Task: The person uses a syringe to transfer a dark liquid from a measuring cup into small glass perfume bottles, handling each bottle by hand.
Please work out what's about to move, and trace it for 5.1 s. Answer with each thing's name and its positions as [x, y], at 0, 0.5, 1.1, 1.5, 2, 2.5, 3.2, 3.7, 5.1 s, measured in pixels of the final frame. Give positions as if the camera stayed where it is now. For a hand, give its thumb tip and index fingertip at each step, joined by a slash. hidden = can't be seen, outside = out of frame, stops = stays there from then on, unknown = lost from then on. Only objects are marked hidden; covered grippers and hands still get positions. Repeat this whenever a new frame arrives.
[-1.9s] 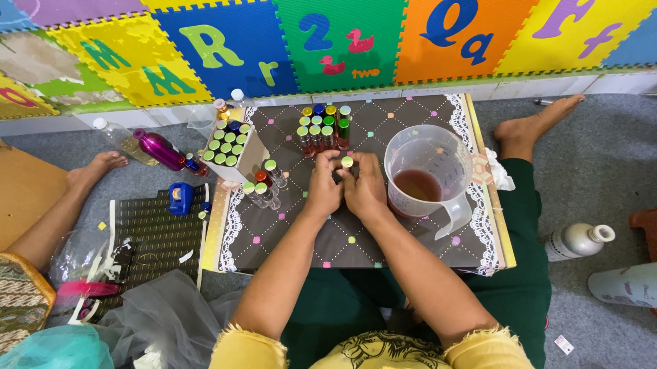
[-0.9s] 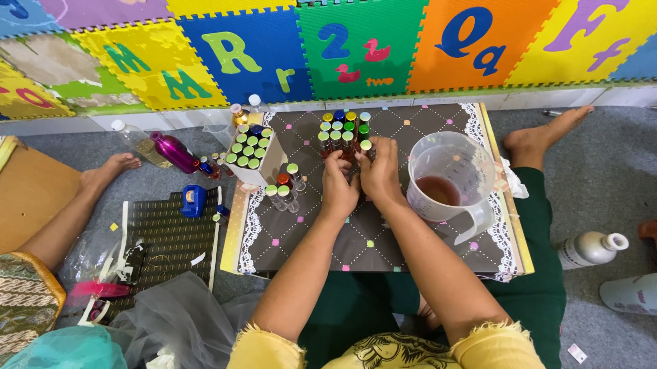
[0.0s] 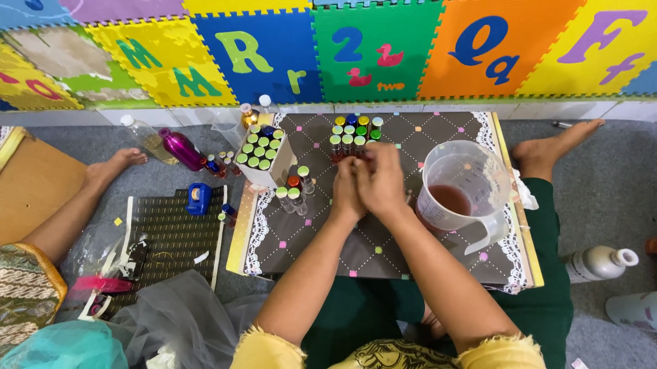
small clear glass perfume bottle: [307, 182] [313, 186] [355, 186] [357, 191] [359, 197] [360, 200] [360, 199] [339, 189] [346, 198]
shiny metallic spray cap with tube: [303, 172] [327, 175] [356, 178] [361, 183] [364, 189] [365, 192] [366, 191] [378, 218] [374, 225]
clear plastic syringe: [408, 198] [408, 198] [408, 198] [408, 198] [408, 198] [408, 198] [408, 198] [408, 198] [389, 230]
left hand: [367, 181]/[353, 160] [363, 180]/[340, 159] [362, 181]/[343, 166] [360, 187]/[357, 192] [365, 193]/[363, 193] [371, 196]/[374, 192] [371, 194]/[367, 192] [355, 179]/[351, 191] [361, 192]/[352, 202]
right hand: [358, 163]/[366, 148] [319, 183]/[313, 173] [353, 188]/[356, 173] [342, 187]/[359, 181] [348, 200]/[360, 171] [345, 204]/[355, 172] [349, 200]/[363, 174] [372, 224]/[377, 217] [373, 255]/[373, 252]

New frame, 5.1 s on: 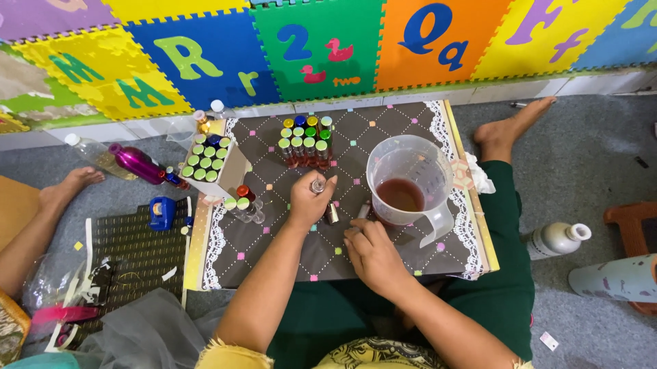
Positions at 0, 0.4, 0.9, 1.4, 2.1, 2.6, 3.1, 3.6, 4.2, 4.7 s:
small clear glass perfume bottle: [317, 187] [318, 200] [337, 216] [339, 213] [336, 211] [331, 188] [342, 175] [344, 175] [334, 173] [333, 168]
clear plastic syringe: [362, 214] [369, 230] [399, 193] hidden hidden [400, 194] [405, 201] [401, 181] [392, 162] [402, 147]
left hand: [334, 180]/[326, 190] [337, 191]/[324, 206] [352, 210]/[337, 215] [351, 205]/[338, 212] [351, 199]/[339, 209] [351, 179]/[343, 193] [363, 170]/[357, 180] [363, 174]/[357, 180] [351, 170]/[350, 171] [344, 177]/[342, 157]
right hand: [348, 241]/[347, 238] [380, 274]/[373, 259] [411, 188]/[402, 187] [407, 211]/[396, 210] [406, 206]/[408, 206] [404, 192]/[388, 182] [405, 200]/[390, 197] [405, 179]/[387, 163] [395, 159]/[383, 144] [399, 153]/[387, 129]

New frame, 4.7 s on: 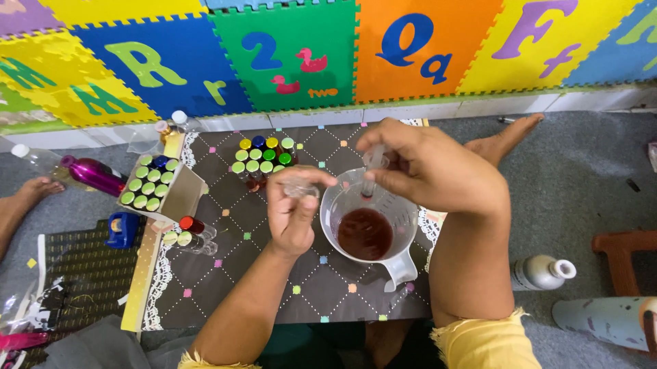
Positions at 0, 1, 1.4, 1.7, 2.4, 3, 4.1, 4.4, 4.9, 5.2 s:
small clear glass perfume bottle: [300, 190] [349, 204] [349, 204] [349, 205] [348, 204] [347, 203] [345, 201] [345, 198] [348, 199] [352, 200]
clear plastic syringe: [373, 169] [376, 168] [369, 171] [368, 173] [367, 173] [368, 174] [414, 151] [392, 184] [397, 183] [401, 183]
left hand: [310, 200]/[310, 177] [364, 217]/[359, 194] [365, 217]/[359, 198] [365, 216]/[359, 197] [364, 215]/[359, 196] [363, 216]/[359, 197] [358, 210]/[359, 191] [358, 209]/[357, 192] [362, 207]/[362, 189] [364, 209]/[364, 190]
right hand: [370, 175]/[357, 149] [369, 166]/[363, 133] [360, 169]/[353, 137] [360, 170]/[351, 139] [360, 170]/[350, 143] [361, 171]/[349, 146] [409, 152]/[415, 123] [394, 190]/[380, 171] [386, 227]/[379, 227] [387, 228]/[389, 232]

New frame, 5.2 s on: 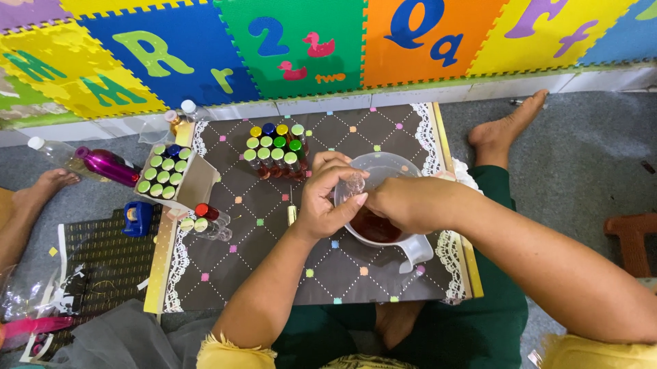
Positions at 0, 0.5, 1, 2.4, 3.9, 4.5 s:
clear plastic syringe: [402, 169] [408, 168] [401, 151] [369, 164] [412, 195] [407, 146]
right hand: [389, 214]/[391, 219] [421, 151]/[404, 151] [394, 165]/[384, 133] [381, 164]/[355, 140] [414, 207]/[402, 204] [412, 143]/[393, 107]

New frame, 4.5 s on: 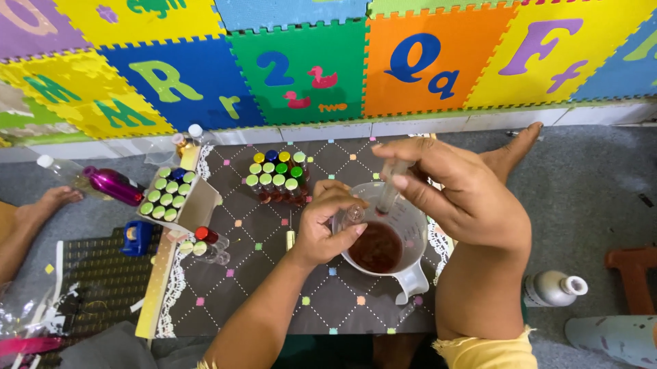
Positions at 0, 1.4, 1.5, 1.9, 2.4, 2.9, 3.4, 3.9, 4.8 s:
small clear glass perfume bottle: [350, 216] [352, 216] [351, 216] [355, 216] [356, 216] [355, 211] [301, 199] [309, 192] [336, 212]
clear plastic syringe: [392, 186] [369, 190] [367, 187] [369, 187] [374, 190] [408, 179] [379, 203] [369, 213] hidden
left hand: [365, 226]/[366, 207] [365, 225]/[363, 208] [366, 226]/[366, 205] [370, 225]/[367, 210] [371, 226]/[367, 207] [369, 222]/[369, 202] [313, 203]/[313, 185] [320, 196]/[316, 177] [347, 221]/[344, 196]
right hand: [398, 183]/[379, 149] [373, 187]/[348, 160] [362, 201]/[347, 160] [364, 197]/[353, 170] [369, 199]/[358, 177] [426, 167]/[404, 154] [377, 207]/[369, 196] [363, 224]/[363, 213] [381, 232]/[369, 235]

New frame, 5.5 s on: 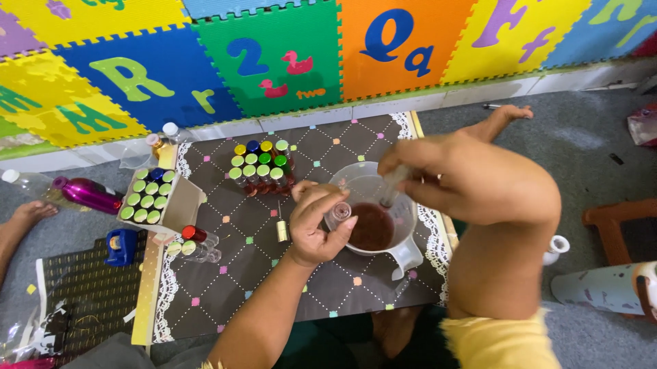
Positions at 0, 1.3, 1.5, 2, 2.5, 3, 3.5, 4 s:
clear plastic syringe: [393, 183] [371, 172] [369, 172] [367, 176] [366, 177] [366, 179] [365, 180] [383, 164]
right hand: [404, 178]/[384, 173] [369, 173]/[360, 145] [368, 175]/[357, 149] [368, 177]/[358, 154] [368, 179]/[360, 155] [368, 180]/[362, 159] [368, 184]/[358, 163] [383, 172]/[378, 146]

